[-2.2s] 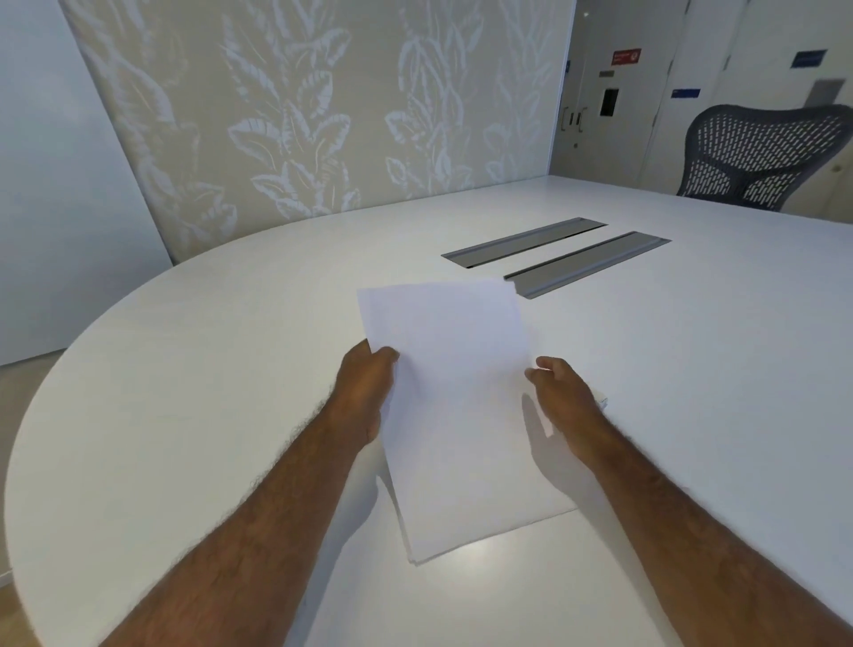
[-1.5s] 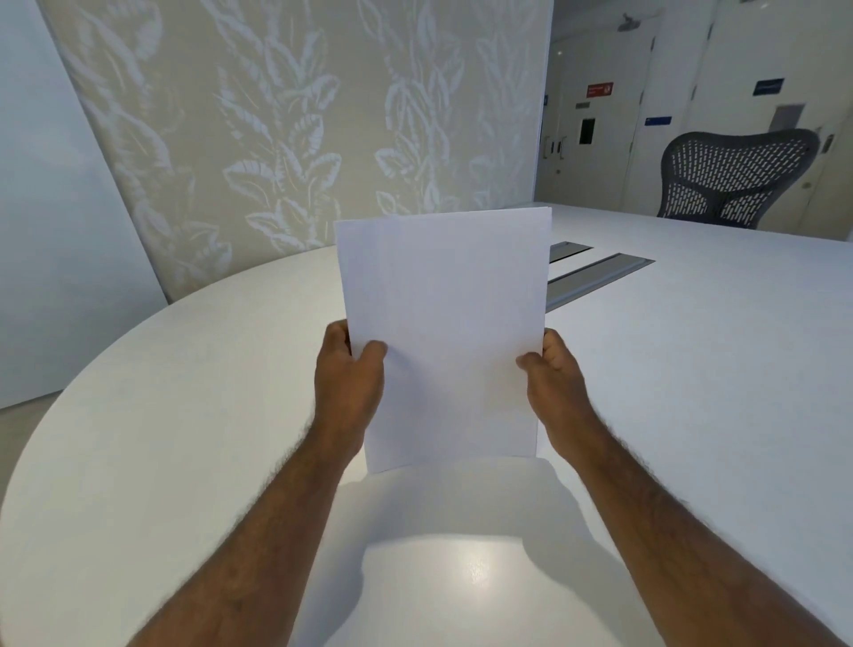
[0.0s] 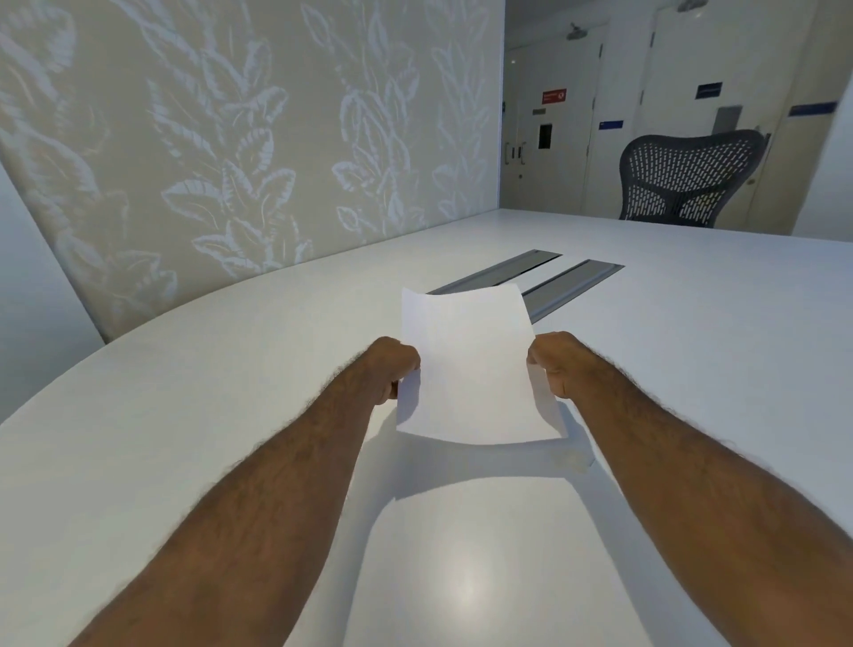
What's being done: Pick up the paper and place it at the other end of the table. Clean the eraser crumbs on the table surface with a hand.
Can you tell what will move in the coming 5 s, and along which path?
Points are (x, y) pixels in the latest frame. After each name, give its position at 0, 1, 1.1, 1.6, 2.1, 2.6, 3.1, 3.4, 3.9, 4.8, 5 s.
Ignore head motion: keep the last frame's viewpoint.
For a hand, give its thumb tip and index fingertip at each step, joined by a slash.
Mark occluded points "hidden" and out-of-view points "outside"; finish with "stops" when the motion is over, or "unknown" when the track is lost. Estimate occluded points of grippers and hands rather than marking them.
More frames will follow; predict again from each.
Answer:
small white eraser: (576, 463) (572, 460) (573, 447) (573, 396) (573, 405) stops
left hand: (411, 370)/(414, 369) (408, 385)/(393, 376) (403, 389)/(386, 379) (379, 435)/(382, 421) (236, 460)/(228, 440) (123, 537)/(110, 523) (124, 540)/(115, 518) (115, 544)/(118, 524) (98, 552)/(113, 531) (102, 553)/(110, 527) (102, 555)/(115, 524)
right hand: (531, 360)/(538, 354) (549, 458)/(570, 451) (572, 469)/(571, 456) (564, 404)/(575, 394) (333, 504)/(362, 441) (307, 459)/(352, 413) (289, 475)/(320, 425) (271, 460)/(292, 420) (268, 489)/(288, 437) (192, 641)/(247, 529) (215, 508)/(249, 451)

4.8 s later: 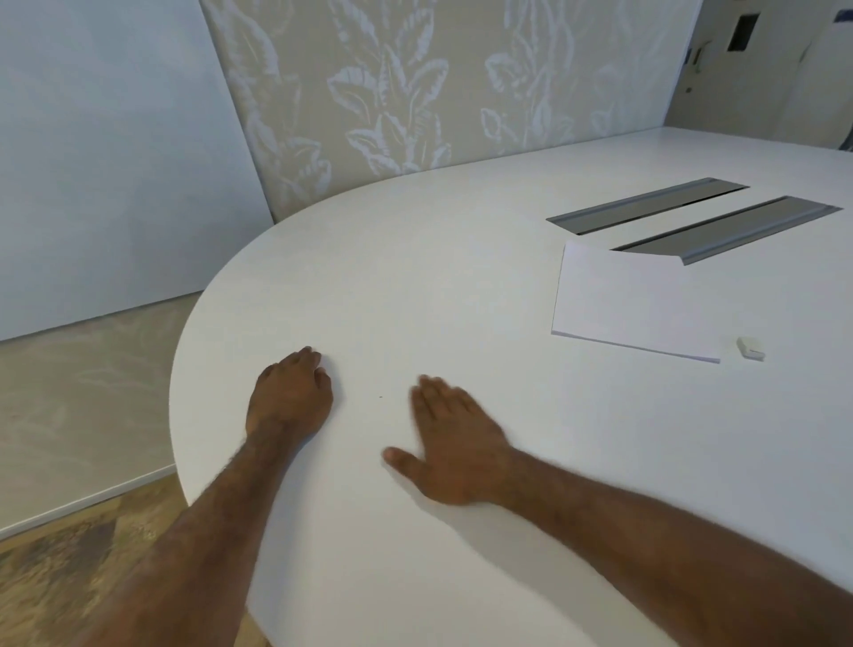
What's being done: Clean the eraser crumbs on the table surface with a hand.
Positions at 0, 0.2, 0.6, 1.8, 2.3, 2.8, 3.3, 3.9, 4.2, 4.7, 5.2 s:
left hand: (313, 373)/(313, 358) (313, 374)/(317, 356) (305, 372)/(314, 356) (261, 377)/(281, 359) (252, 388)/(256, 375) (277, 392)/(266, 361) stops
right hand: (391, 447)/(420, 383) (399, 359)/(420, 322) (339, 436)/(358, 379) (347, 403)/(381, 359) (280, 448)/(311, 392) (301, 504)/(361, 431) (273, 488)/(342, 417) (259, 487)/(270, 418) (317, 466)/(393, 402) (288, 427)/(349, 369) (298, 418)/(332, 366)

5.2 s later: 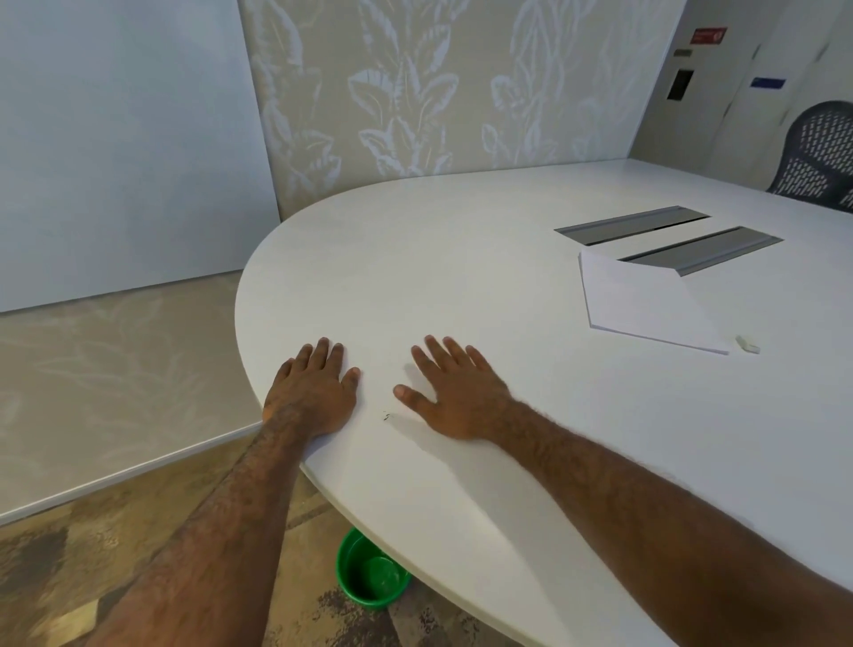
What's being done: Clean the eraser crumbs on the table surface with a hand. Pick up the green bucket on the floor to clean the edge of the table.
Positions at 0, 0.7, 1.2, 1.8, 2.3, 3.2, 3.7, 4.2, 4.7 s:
left hand: (352, 368)/(335, 341) (353, 368)/(336, 342) (352, 369)/(335, 341) (351, 367)/(334, 340) (354, 367)/(337, 340) (351, 369)/(336, 341) (353, 385)/(348, 381) (232, 394)/(208, 377) (209, 536)/(201, 537)
right hand: (401, 391)/(413, 348) (399, 412)/(407, 359) (355, 428)/(391, 366) (366, 451)/(391, 390) (385, 428)/(420, 376) (360, 413)/(384, 376) (345, 359)/(364, 362) (212, 373)/(231, 363) (229, 523)/(251, 501)

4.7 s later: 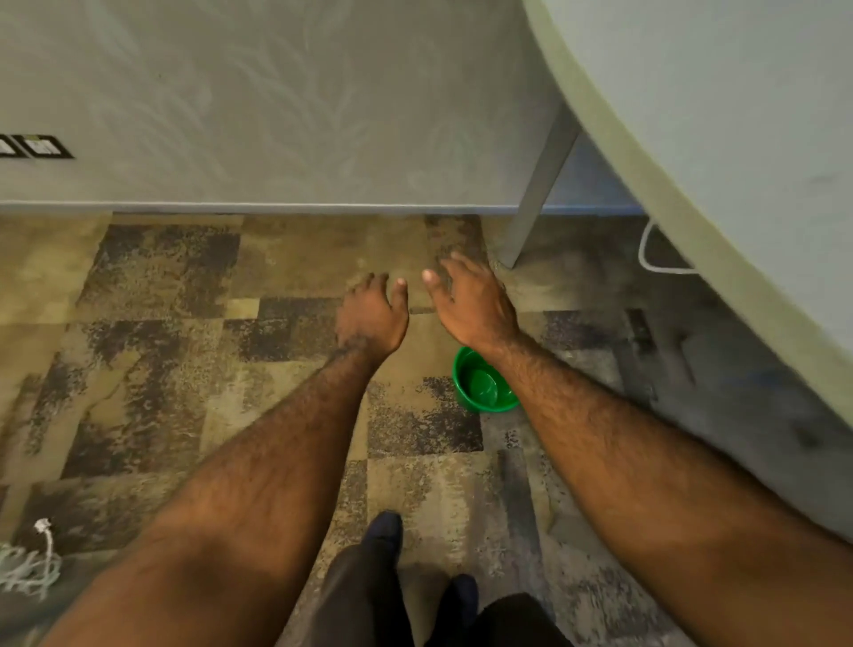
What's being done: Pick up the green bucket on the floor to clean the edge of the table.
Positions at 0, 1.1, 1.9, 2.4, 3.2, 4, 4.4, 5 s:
green plastic bucket: (485, 382) (488, 381) (430, 320) (431, 273) (554, 303) (552, 318) (558, 302) (559, 304)
left hand: (400, 278)/(384, 277) (466, 390)/(462, 393) (397, 346)/(394, 334) (367, 306)/(363, 295) (484, 319)/(476, 305) (488, 311)/(486, 307) (479, 313)/(476, 305) (472, 319)/(467, 315)
right hand: (430, 273)/(447, 262) (499, 410)/(518, 396) (463, 361)/(501, 323) (473, 295)/(492, 300) (662, 197)/(735, 124) (579, 209)/(630, 130) (711, 181)/(781, 126) (755, 159)/(826, 131)

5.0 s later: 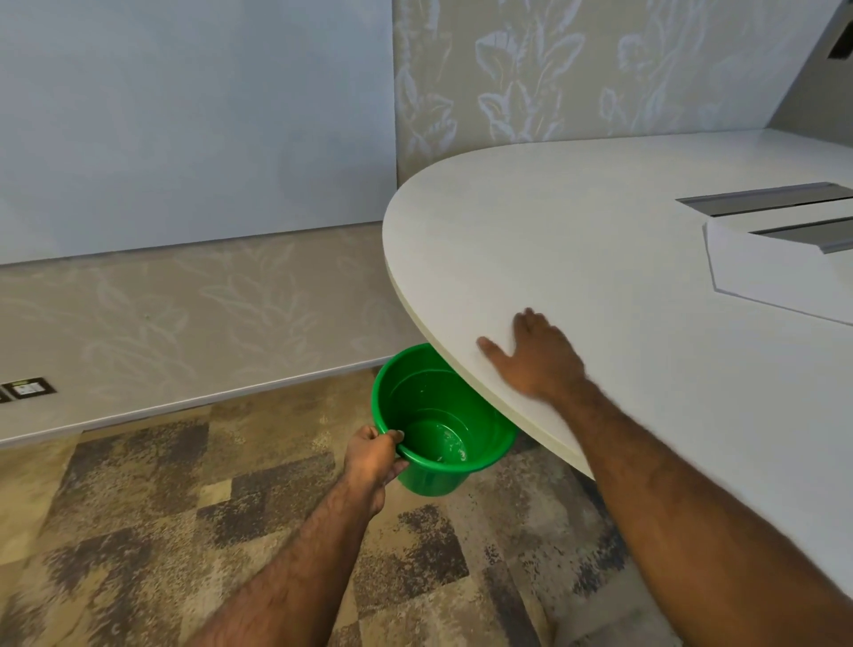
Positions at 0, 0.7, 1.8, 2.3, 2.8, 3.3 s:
green plastic bucket: (440, 416) (424, 421) (404, 414) (424, 437) (446, 483) (448, 497)
left hand: (397, 437)/(393, 436) (378, 443)/(374, 442) (382, 435)/(380, 434) (401, 463)/(396, 460) (430, 505)/(420, 492) (433, 515)/(419, 507)
right hand: (482, 339)/(523, 314) (414, 345)/(457, 313) (397, 393)/(417, 359) (453, 467)/(458, 462) (464, 510)/(466, 498) (464, 522)/(466, 519)

